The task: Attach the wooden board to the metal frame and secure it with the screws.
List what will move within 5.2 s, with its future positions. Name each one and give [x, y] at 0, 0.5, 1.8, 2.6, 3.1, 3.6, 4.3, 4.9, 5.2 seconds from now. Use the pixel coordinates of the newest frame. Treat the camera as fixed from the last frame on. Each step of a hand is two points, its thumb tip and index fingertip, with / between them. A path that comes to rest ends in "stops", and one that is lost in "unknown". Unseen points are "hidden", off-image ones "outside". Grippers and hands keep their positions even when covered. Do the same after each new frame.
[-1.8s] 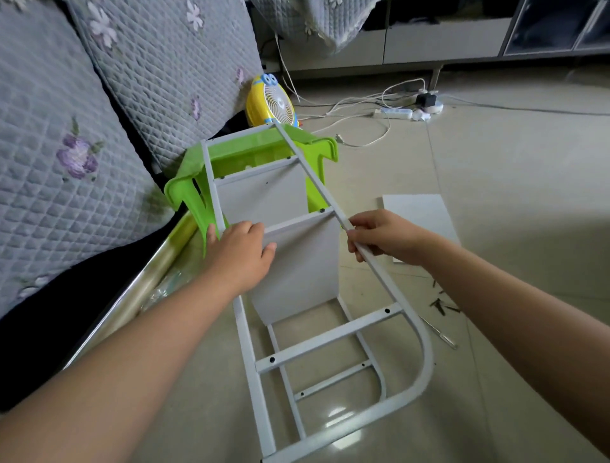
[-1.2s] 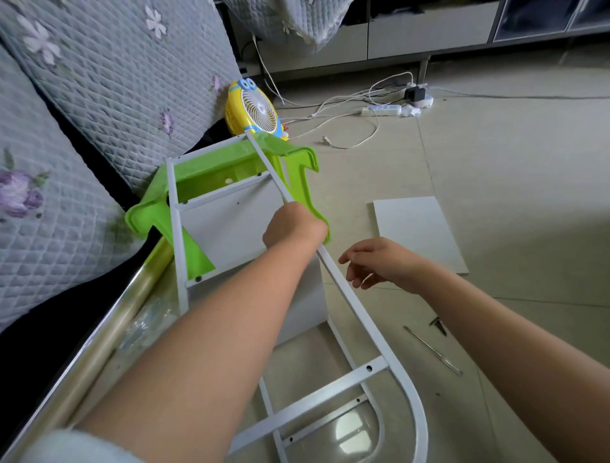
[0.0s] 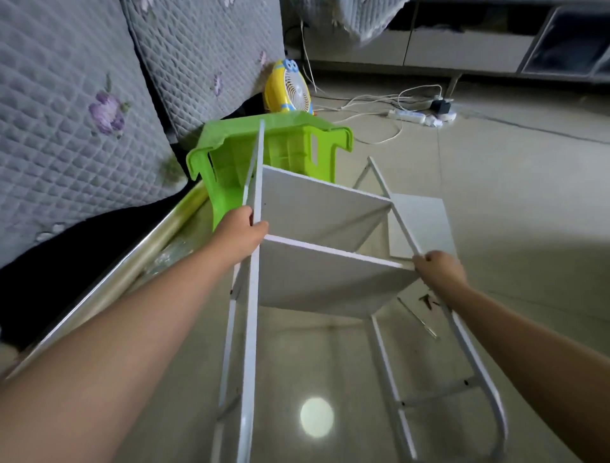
white metal shelf frame with boards: [329, 275] [324, 308] [321, 304] [262, 299] [297, 283] [318, 280] [302, 269] [302, 270] [300, 260]
left hand: [268, 221]/[260, 229] [251, 295]/[244, 291] [352, 244]/[346, 243] [277, 254]/[285, 224] [278, 247]/[266, 246] [289, 247]/[273, 251] [280, 245]/[270, 236] [274, 238]/[272, 232] [278, 229]/[272, 228]
right hand: [417, 257]/[417, 273] [400, 267]/[412, 280] [383, 331]/[375, 293] [321, 293]/[340, 295] [340, 244]/[350, 235] [348, 239]/[355, 224] [347, 233]/[343, 228] [358, 227]/[352, 227] [358, 216]/[353, 219]

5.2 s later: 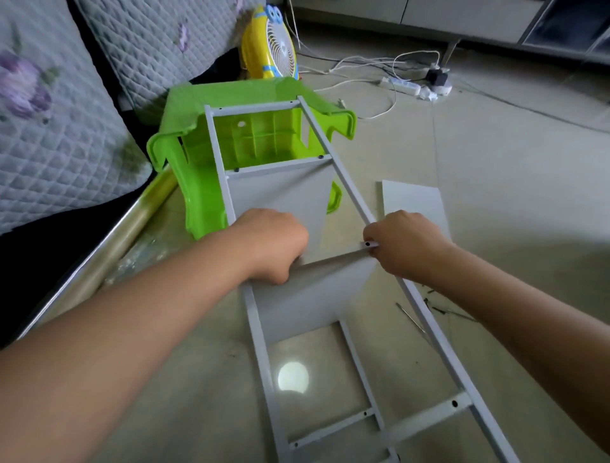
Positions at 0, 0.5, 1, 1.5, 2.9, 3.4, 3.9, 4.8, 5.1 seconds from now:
white metal shelf frame with boards: [310, 294] [320, 284] [310, 279] [313, 287] [332, 290] [336, 288] [315, 284] stops
small black screw: hidden hidden hidden hidden hidden [433, 294] [399, 218] [379, 223] [370, 233]
left hand: [282, 258]/[275, 255] [288, 239]/[289, 245] [284, 242]/[274, 239] [294, 256]/[271, 252] [409, 222]/[393, 210] [407, 218]/[400, 190] [321, 252]/[310, 231] [317, 258]/[296, 221] [303, 247]/[299, 208]
right hand: [380, 237]/[371, 238] [366, 234]/[372, 232] [363, 230]/[361, 222] [381, 227]/[370, 219] [437, 318]/[433, 308] [435, 299]/[430, 294] [402, 203]/[407, 217] [383, 209]/[380, 222] [377, 226]/[366, 225]

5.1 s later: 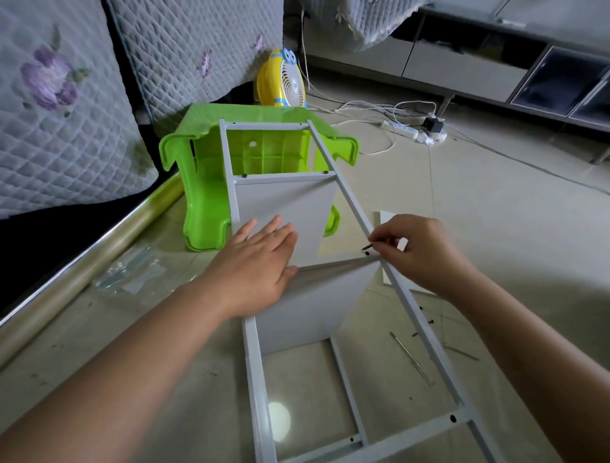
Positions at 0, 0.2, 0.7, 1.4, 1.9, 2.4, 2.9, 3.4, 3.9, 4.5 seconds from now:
left hand: [302, 254]/[299, 219] [298, 260]/[297, 217] [302, 254]/[295, 212] [291, 247]/[252, 205] [293, 247]/[253, 206] [291, 248]/[252, 207] [293, 247]/[255, 206] [293, 248]/[255, 207] [321, 243]/[291, 199] [418, 246]/[385, 220]
right hand: [375, 241]/[364, 239] [379, 238]/[368, 239] [373, 233]/[359, 239] [373, 237]/[364, 240] [355, 234]/[368, 236] [367, 238]/[359, 241] [369, 236]/[349, 239] [365, 238]/[365, 245] [382, 221]/[412, 246] [424, 355]/[421, 352]

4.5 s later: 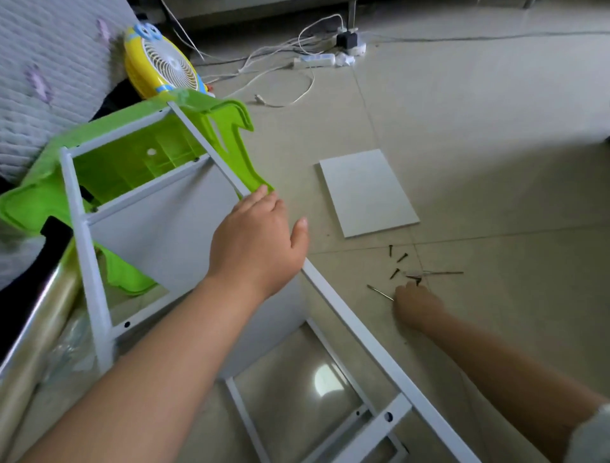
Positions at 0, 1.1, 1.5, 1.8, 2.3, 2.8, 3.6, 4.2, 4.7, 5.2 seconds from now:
clear-handled screwdriver: [391, 298] [245, 153] [180, 184] [173, 211] [176, 216] [157, 213] [129, 220] [142, 215] [123, 228] [142, 218]
left hand: [307, 212]/[282, 188] [219, 271]/[206, 217] [186, 277]/[180, 228] [187, 275]/[177, 229] [193, 272]/[118, 240] [193, 273]/[112, 246] [193, 274]/[103, 254] stops
right hand: [403, 297]/[402, 294] [286, 116]/[291, 138] [249, 117]/[238, 102] [238, 138]/[232, 108] [238, 151]/[233, 124] [228, 156]/[211, 140] [206, 164]/[219, 169] [207, 148]/[209, 153] [160, 148]/[228, 147] [203, 146]/[208, 143]

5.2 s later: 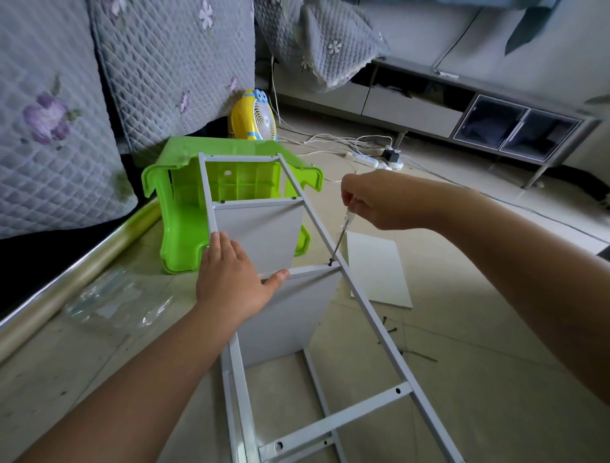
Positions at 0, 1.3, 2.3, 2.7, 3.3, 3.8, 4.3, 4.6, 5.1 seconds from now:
clear-handled screwdriver: [347, 222] [346, 228] [344, 234] [350, 232] [345, 227] [342, 233] [345, 231] [351, 232] [345, 240]
right hand: [347, 200]/[344, 198] [332, 194]/[352, 199] [344, 211]/[343, 208] [344, 211]/[372, 223] [338, 205]/[345, 204] [341, 212]/[341, 212] [337, 212]/[348, 206] [351, 209]/[351, 207] [335, 221]/[349, 219]

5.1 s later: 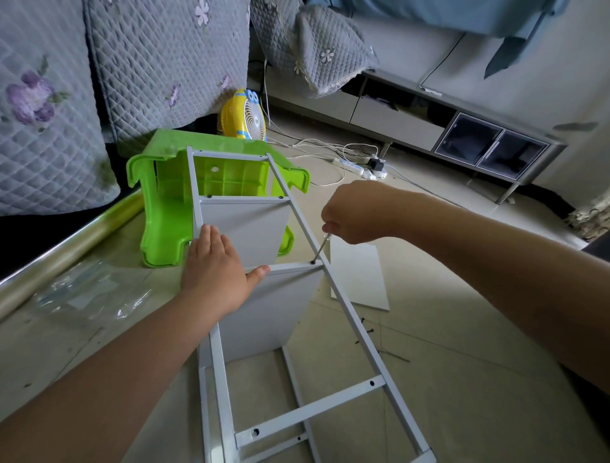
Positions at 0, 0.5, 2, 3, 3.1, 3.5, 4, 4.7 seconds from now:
clear-handled screwdriver: [327, 237] [324, 237] [331, 243] [326, 240] [327, 243] [332, 238] [333, 243] [352, 233]
right hand: [318, 218]/[332, 218] [319, 215]/[317, 214] [333, 223]/[347, 229] [324, 219]/[335, 218] [330, 221]/[338, 227] [337, 219]/[352, 226] [334, 227]/[346, 234] [361, 226]/[367, 243]

